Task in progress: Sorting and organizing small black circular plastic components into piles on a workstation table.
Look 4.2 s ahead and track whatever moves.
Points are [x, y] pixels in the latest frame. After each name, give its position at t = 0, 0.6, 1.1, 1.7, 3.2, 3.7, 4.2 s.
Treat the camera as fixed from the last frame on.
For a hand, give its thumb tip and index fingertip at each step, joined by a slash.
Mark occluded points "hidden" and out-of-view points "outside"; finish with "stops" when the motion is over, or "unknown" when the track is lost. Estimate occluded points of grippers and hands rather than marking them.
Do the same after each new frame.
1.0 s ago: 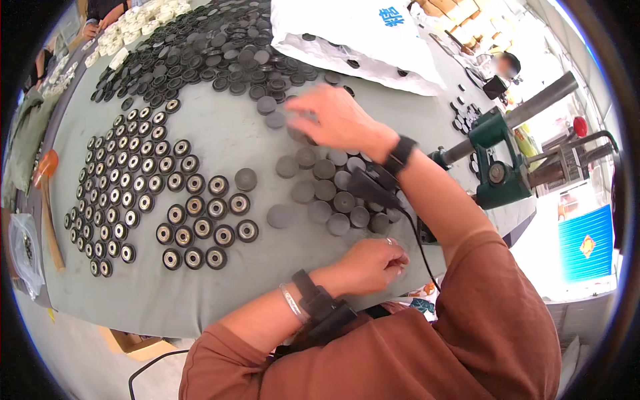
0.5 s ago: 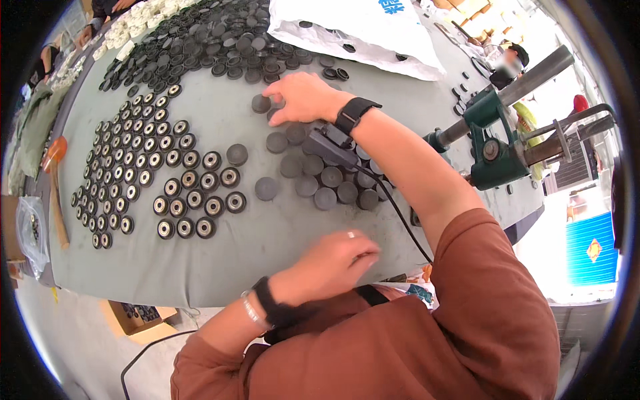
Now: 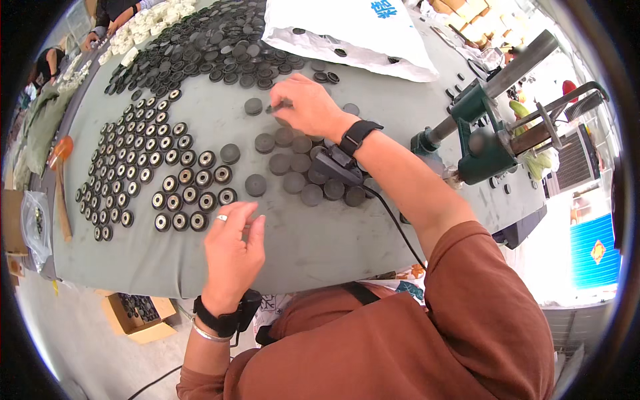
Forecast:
white woven sack with blue print: [348, 32] [348, 32] [348, 32] [348, 32] [353, 35] [361, 29] [353, 37]
round black plastic cap: [230, 153] [234, 151] [260, 160] stops
round black plastic cap: [253, 106] [231, 139] hidden hidden hidden hidden hidden
left hand: [259, 221]/[257, 208] [261, 198]/[243, 178] [271, 190]/[261, 165] [252, 74]/[244, 71] [281, 57]/[275, 54] [301, 49]/[307, 29] [320, 67]/[323, 57]
right hand: [275, 113]/[275, 103] [236, 143]/[232, 134] [308, 174]/[307, 162] [328, 183]/[331, 170] [321, 203]/[323, 186] stops

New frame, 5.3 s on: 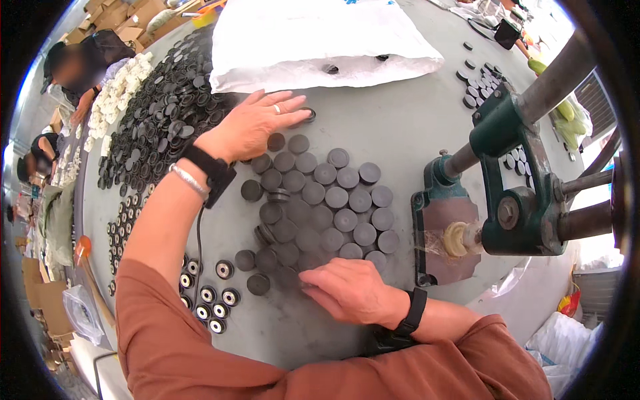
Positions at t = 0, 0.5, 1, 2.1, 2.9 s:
left hand: [260, 128]/[302, 112] [237, 150]/[274, 134] [198, 168]/[201, 138] [281, 302]/[247, 282] [306, 261]/[258, 227]
right hand: [313, 290]/[309, 277] [311, 290]/[309, 278] [317, 289]/[316, 277] [247, 196]/[250, 184] [271, 198]/[271, 192]

